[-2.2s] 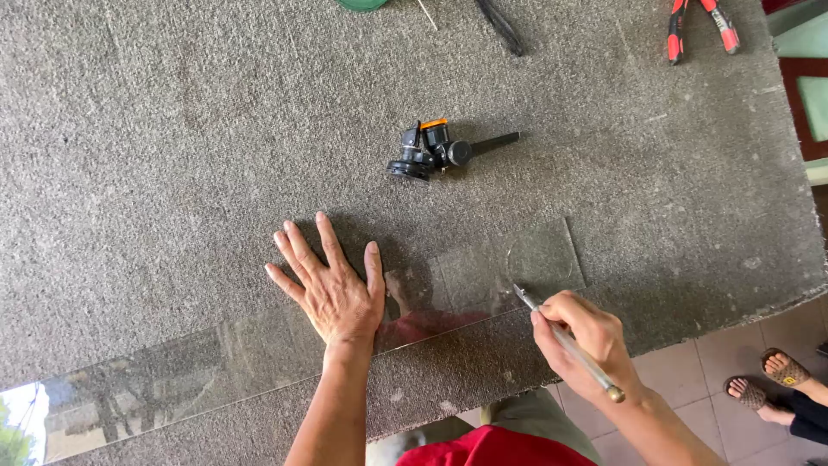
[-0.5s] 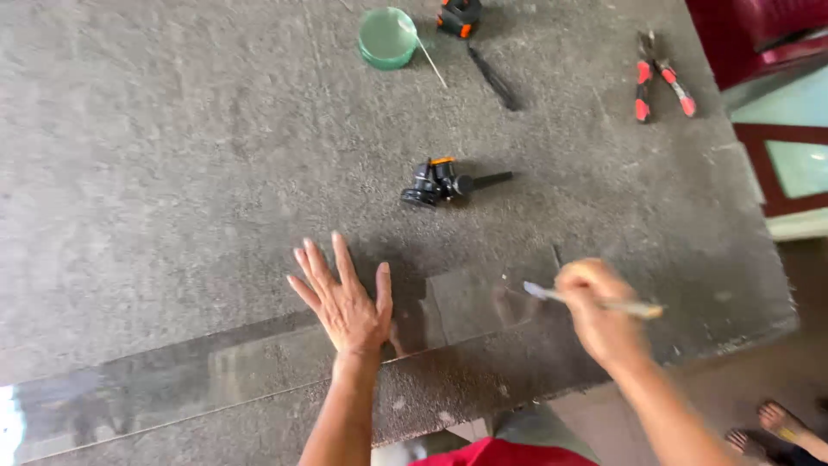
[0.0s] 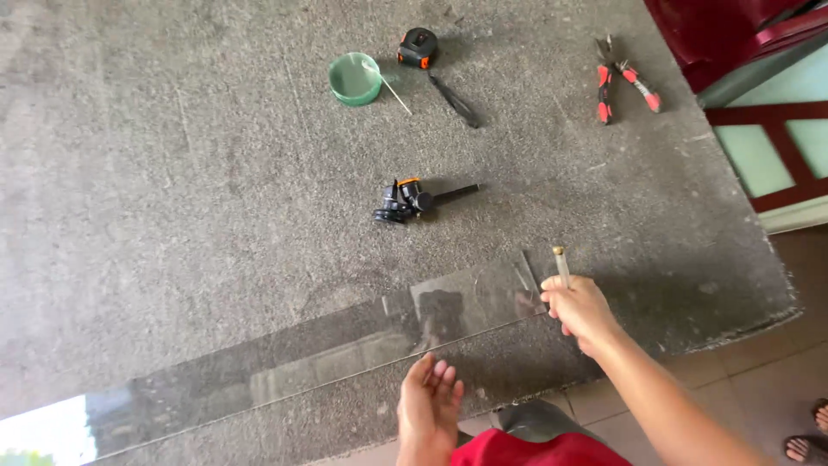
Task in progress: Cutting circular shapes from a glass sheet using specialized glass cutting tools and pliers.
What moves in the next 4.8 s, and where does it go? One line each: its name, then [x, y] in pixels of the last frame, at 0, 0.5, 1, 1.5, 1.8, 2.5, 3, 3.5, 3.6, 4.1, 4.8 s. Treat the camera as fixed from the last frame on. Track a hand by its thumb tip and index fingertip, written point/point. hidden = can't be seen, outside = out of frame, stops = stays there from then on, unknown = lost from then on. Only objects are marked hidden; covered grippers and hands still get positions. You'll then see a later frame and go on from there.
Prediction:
pen-style glass cutter: [564, 282] [588, 314] [535, 376] [542, 368] [527, 352] [551, 347] [520, 370] [560, 229] stops
long glass strip: [278, 365] [281, 368] [318, 355] [324, 356] [332, 358] [301, 372] [367, 342] stops
round glass piece: hidden hidden hidden hidden hidden [545, 299] [487, 347] [504, 330] [509, 330] [517, 333] [542, 357]
red and black pliers: [618, 79] [618, 79] [618, 79] [618, 79] [618, 79] [618, 79] [618, 79] [618, 79] [618, 79] [626, 123] [576, 465]
left hand: [424, 360]/[432, 355] [422, 337]/[440, 337] [424, 335]/[444, 335] [429, 337]/[449, 337] [430, 338]/[452, 337] [409, 348]/[431, 346] [459, 354]/[462, 360] [490, 328]/[490, 334] [490, 329]/[489, 330] [505, 331]/[491, 331] [528, 361]/[522, 326]
right hand: [552, 295]/[542, 290] [586, 311]/[585, 320] [528, 355]/[512, 362] [533, 381]/[533, 388] [517, 332]/[517, 346] [540, 321]/[556, 350] [512, 378]/[526, 377] [567, 164]/[590, 133] [583, 137]/[618, 106] [623, 151]/[625, 146] outside

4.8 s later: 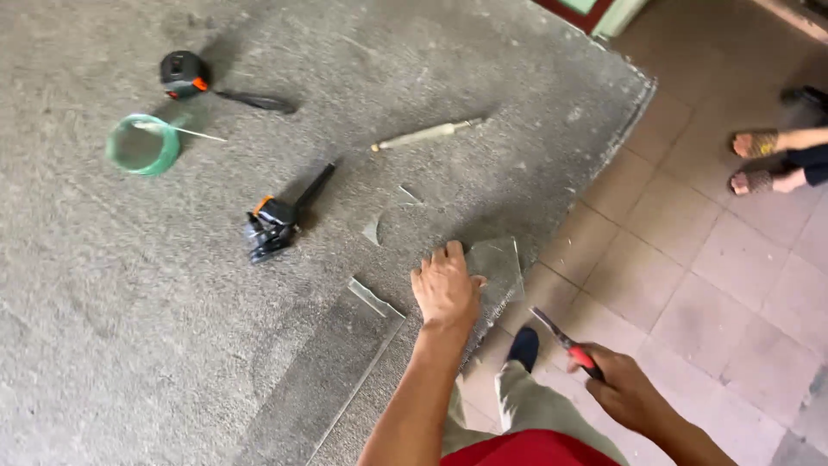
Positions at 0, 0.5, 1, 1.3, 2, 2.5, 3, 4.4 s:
round glass piece: [490, 272] [494, 271] [494, 274] [496, 276] [493, 294] [498, 298] [497, 291] [491, 285]
red and black pliers: [573, 348] [565, 329] [562, 330] [564, 342] [578, 328] [579, 333] [584, 354] [573, 326]
left hand: [481, 285]/[456, 257] [486, 286]/[452, 261] [487, 286]/[454, 261] [488, 291]/[453, 273] [485, 289]/[464, 232] [491, 291]/[465, 240] [499, 304]/[456, 280] [488, 282]/[442, 238]
right hand: [594, 380]/[572, 359] [580, 364]/[575, 362] [575, 359]/[577, 358] [575, 373]/[578, 372] [595, 359]/[582, 355] [592, 357]/[596, 353] [604, 384]/[608, 385] [573, 345]/[590, 347]

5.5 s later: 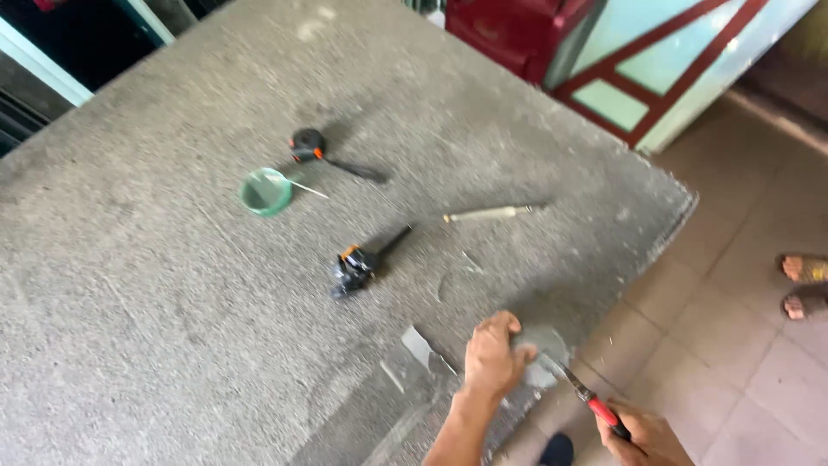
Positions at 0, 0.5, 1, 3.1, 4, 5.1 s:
round glass piece: [540, 355] [521, 371] [525, 321] [384, 143] stops
red and black pliers: [591, 399] [589, 362] [572, 290] [497, 128] stops
black and orange circle cutter: [361, 264] [361, 264] [361, 264] [361, 264] [387, 266] [437, 323]
left hand: [532, 354]/[515, 328] [493, 375]/[477, 335] [498, 317]/[500, 313] [300, 380]/[247, 385] [322, 348]/[279, 346] [425, 340]/[380, 315]
right hand: [605, 426]/[601, 414] [561, 380]/[569, 401] [547, 315]/[549, 321] [565, 313]/[566, 309] [405, 269]/[411, 258] [462, 253]/[458, 251]

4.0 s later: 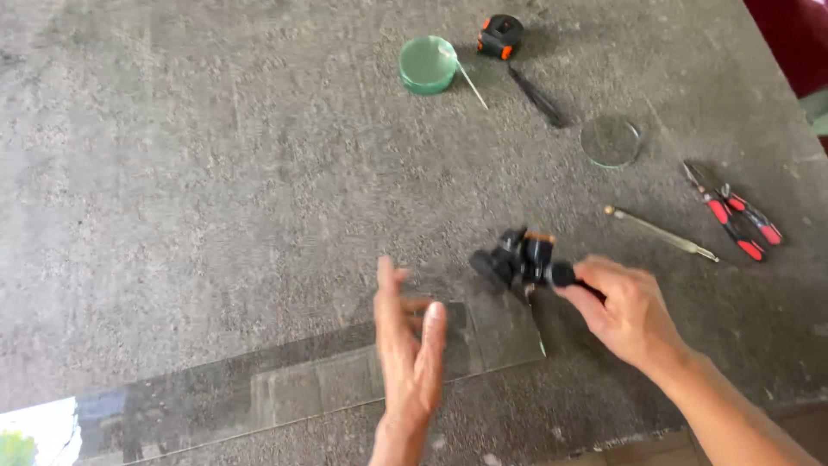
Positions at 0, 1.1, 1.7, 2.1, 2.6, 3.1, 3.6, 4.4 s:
black and orange circle cutter: [528, 261] [518, 369] [513, 418] [526, 402] [523, 352] [527, 337] [530, 330] [529, 321]
left hand: [438, 303]/[384, 260] [517, 364]/[491, 305] [459, 386]/[465, 365] [516, 360]/[486, 317] [524, 354]/[494, 298] [525, 355]/[496, 308] [522, 356]/[497, 309] [518, 347]/[498, 301]
right hand: [563, 285]/[575, 279] [621, 312]/[619, 306] [624, 324]/[625, 322] [624, 321]/[624, 314] [624, 303]/[621, 298] [623, 308]/[620, 303] [624, 305]/[621, 304] [513, 335]/[509, 315]

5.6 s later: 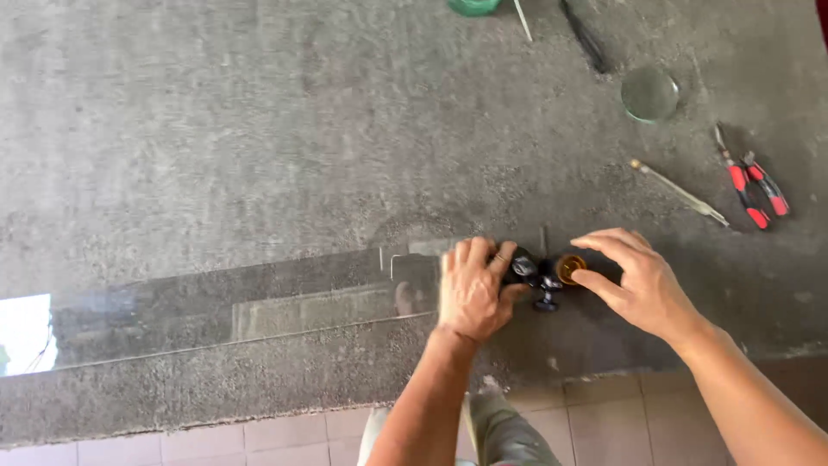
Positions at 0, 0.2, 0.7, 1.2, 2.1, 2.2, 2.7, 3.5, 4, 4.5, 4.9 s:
black and orange circle cutter: [554, 273] [564, 272] [568, 270] [571, 268] [539, 280] [532, 292] [548, 289] [577, 282] stops
thin white oil swab: [523, 19] [523, 19] [523, 19] [523, 19] [523, 19] [523, 19] [523, 19] [508, 354] [542, 333] [573, 329] [582, 323]
left hand: [522, 290]/[512, 244] [527, 287]/[517, 241] [527, 288]/[522, 244] [530, 293]/[521, 247] [526, 294]/[517, 250] [522, 296]/[507, 258] [395, 239]/[335, 203] [394, 237]/[337, 196] [391, 241]/[328, 200] [362, 277]/[307, 246] [366, 284]/[306, 254]
right hand: [576, 275]/[580, 243] [587, 293]/[591, 266] [594, 296]/[599, 283] [606, 275]/[614, 253] [522, 267]/[533, 267] [516, 267]/[523, 270] [574, 71]/[574, 70] [531, 395]/[528, 390] [562, 368]/[560, 369] [581, 364]/[579, 363] [591, 357]/[590, 360]

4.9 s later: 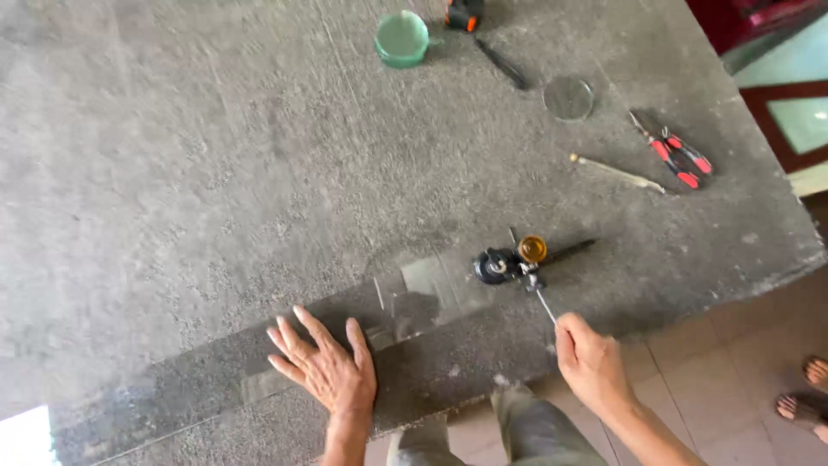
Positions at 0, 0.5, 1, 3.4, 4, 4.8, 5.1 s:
black and orange circle cutter: [521, 260] [521, 260] [521, 260] [515, 272] [444, 261] [431, 255] [464, 236]
thin white oil swab: [543, 302] [502, 220] [520, 239] [561, 106] stops
left hand: [352, 321]/[293, 310] [363, 332]/[308, 334] [359, 336]/[305, 340] [348, 344]/[289, 344] [336, 346]/[296, 324] stops
right hand: [560, 328]/[560, 332] [538, 207]/[538, 202] [543, 223]/[541, 221] [564, 294]/[571, 291] [457, 316]/[467, 312] [438, 254]/[431, 189] [477, 219]/[499, 151]

